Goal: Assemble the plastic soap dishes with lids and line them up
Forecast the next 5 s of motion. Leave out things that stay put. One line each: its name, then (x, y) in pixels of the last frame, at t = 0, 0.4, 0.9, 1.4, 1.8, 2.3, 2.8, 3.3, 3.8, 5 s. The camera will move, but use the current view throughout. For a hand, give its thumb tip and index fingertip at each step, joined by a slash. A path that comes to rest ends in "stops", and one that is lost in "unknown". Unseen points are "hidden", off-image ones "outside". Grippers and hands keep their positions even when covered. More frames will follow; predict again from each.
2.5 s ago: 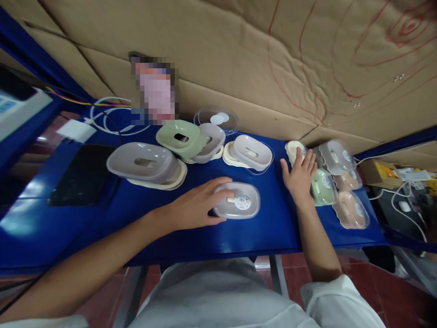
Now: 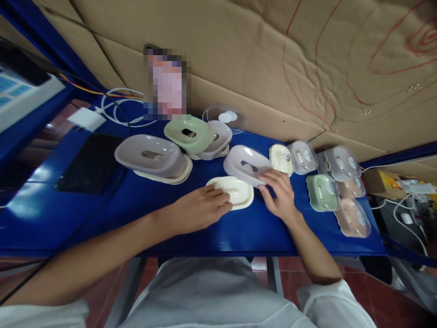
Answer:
lilac slotted soap tray: (248, 166) (226, 190) (229, 183) (231, 183) (233, 183) (230, 179) (232, 180) (241, 198) (285, 159) (285, 159)
clear lid with sticker: (252, 170) (252, 170) (252, 170) (263, 160) (234, 177) (231, 175) (233, 177) (243, 195) (287, 157) (287, 157)
green slotted soap tray: (188, 133) (188, 133) (188, 133) (188, 133) (188, 133) (188, 133) (188, 133) (188, 133) (188, 133) (246, 187)
cream soap dish base: (221, 152) (221, 152) (221, 152) (221, 152) (221, 152) (221, 152) (221, 152) (221, 152) (221, 152) (204, 149)
cream soap dish base: (281, 160) (281, 160) (281, 160) (281, 160) (281, 160) (281, 160) (278, 160) (250, 147) stops
clear lid with sticker: (283, 158) (283, 158) (283, 158) (283, 158) (283, 158) (283, 158) (280, 158) (251, 144) stops
left hand: (222, 211)/(223, 213) (217, 210)/(225, 205) (219, 200)/(224, 200) (220, 199)/(224, 199) (223, 195)/(235, 179) (218, 189)/(230, 186) (222, 195)/(230, 189) (230, 212)/(244, 190) (218, 179)/(226, 159) (210, 175)/(215, 165)
right hand: (260, 187)/(256, 177) (242, 208)/(235, 189) (239, 211)/(232, 190) (283, 170)/(279, 161) (257, 183)/(254, 174) (245, 199)/(239, 180) (279, 167)/(288, 155) (249, 218)/(242, 189) (266, 180)/(267, 164) (248, 207)/(251, 195)

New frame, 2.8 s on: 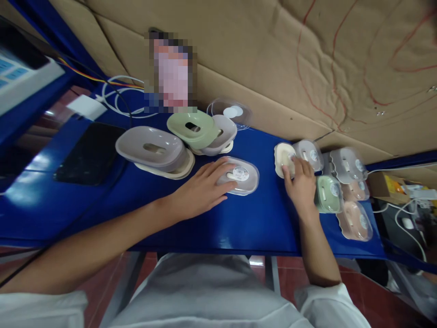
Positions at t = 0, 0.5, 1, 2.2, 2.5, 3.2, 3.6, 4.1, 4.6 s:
lilac slotted soap tray: (238, 179) (246, 197) (294, 159) stops
clear lid with sticker: (238, 175) (248, 194) (296, 157) stops
green slotted soap tray: (193, 128) (193, 128) (193, 128) (251, 186) (252, 185) (245, 183) (246, 196) (240, 194) (242, 190)
cream soap dish base: (227, 148) (227, 148) (227, 148) (209, 144) (213, 150) (245, 200) hidden hidden hidden
clear lid with sticker: hidden hidden hidden hidden hidden (224, 130) (224, 130) (243, 151) (242, 186)
cream soap dish base: (284, 159) (256, 144) stops
clear lid with sticker: (286, 157) (262, 142) stops
left hand: (225, 192)/(234, 186) (233, 209)/(248, 188) (222, 175)/(231, 156) (213, 171)/(219, 161) (210, 173)/(222, 166) (226, 197)/(243, 194) (230, 209)/(232, 207) (231, 206)/(235, 202) (230, 201)/(239, 187)
right hand: (284, 167)/(294, 154) (251, 217)/(245, 187) (271, 179)/(272, 162) (251, 206)/(254, 194) (253, 203)/(253, 190) (246, 208)/(239, 194) (258, 183)/(246, 173) (265, 147)/(258, 141) (243, 211)/(239, 182)

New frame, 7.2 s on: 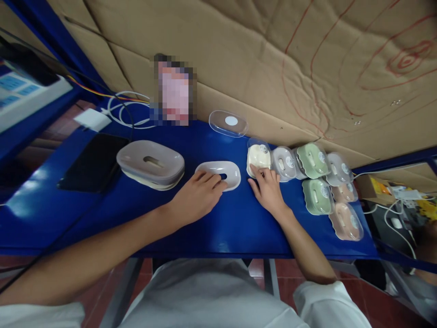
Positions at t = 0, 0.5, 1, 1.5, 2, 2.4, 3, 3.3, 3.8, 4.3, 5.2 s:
lilac slotted soap tray: (219, 176) (227, 170) (233, 177) (230, 177) (223, 170) (233, 175) (235, 176) (236, 177) (249, 167) (290, 155) (292, 155)
cream soap dish base: (259, 160) (246, 182) (232, 198) (231, 192) (225, 186) hidden hidden hidden hidden hidden hidden
clear lid with sticker: (259, 151) (259, 151) (259, 151) (259, 151) (256, 165) (235, 171) (239, 173) (238, 175) (252, 165) (292, 153) (294, 152)
lilac slotted soap tray: (150, 161) (150, 161) (150, 161) (150, 161) (150, 161) (150, 161) (150, 161) (150, 161) (150, 161) (150, 161) (214, 174)
clear lid with sticker: (228, 123) (228, 123) (228, 123) (228, 123) (228, 123) (228, 123) (228, 123) (228, 123) (228, 123) (228, 123) (238, 154)
left hand: (220, 190)/(223, 188) (221, 184)/(227, 181) (217, 188)/(232, 188) (218, 190)/(228, 188) (214, 181)/(219, 180) (219, 185)/(228, 162) (223, 187)/(226, 167) (221, 187)/(228, 169) (224, 185)/(230, 163) (224, 190)/(229, 181) (219, 201)/(241, 198)
right hand: (250, 179)/(250, 165) (257, 185)/(248, 177) (239, 206)/(242, 174) (242, 199)/(232, 186) (251, 178)/(254, 166) (244, 192)/(230, 180) (240, 193)/(233, 177) (241, 195)/(235, 180) (253, 185)/(254, 169) (280, 165)/(297, 151) (255, 156)/(247, 148)

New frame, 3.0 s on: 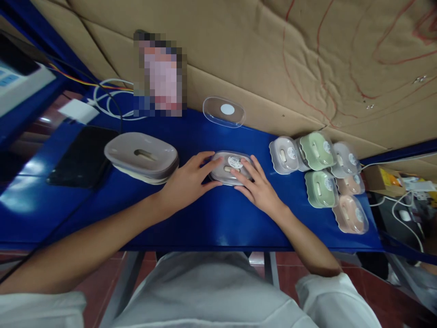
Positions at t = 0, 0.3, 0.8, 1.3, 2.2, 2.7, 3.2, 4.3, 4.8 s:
lilac slotted soap tray: (231, 169) (232, 170) (246, 159) (290, 146) stops
clear lid with sticker: (232, 166) (232, 168) (247, 158) (293, 143) stops
lilac slotted soap tray: (141, 154) (141, 154) (141, 154) (141, 154) (208, 167) (202, 146) (221, 146) (241, 157) (225, 172)
cream soap dish base: (146, 178) (146, 178) (146, 178) (146, 178) (146, 178) (146, 178) (219, 182) (230, 185) (222, 179)
clear lid with sticker: (224, 112) (224, 112) (224, 112) (224, 112) (234, 146) (249, 146) stops
left hand: (219, 181)/(222, 160) (217, 181)/(223, 161) (220, 178)/(225, 155) (220, 184)/(226, 174) (215, 195)/(237, 192) (208, 157)/(202, 148) (214, 173)/(226, 159) (221, 194)/(236, 174) (219, 188)/(223, 181)
right hand: (237, 187)/(229, 170) (238, 189)/(231, 173) (251, 179)/(250, 161) (281, 157)/(298, 142) (253, 147)/(245, 139) (235, 180)/(232, 162) (228, 201)/(231, 187) (245, 177)/(239, 166) (232, 194)/(222, 184)

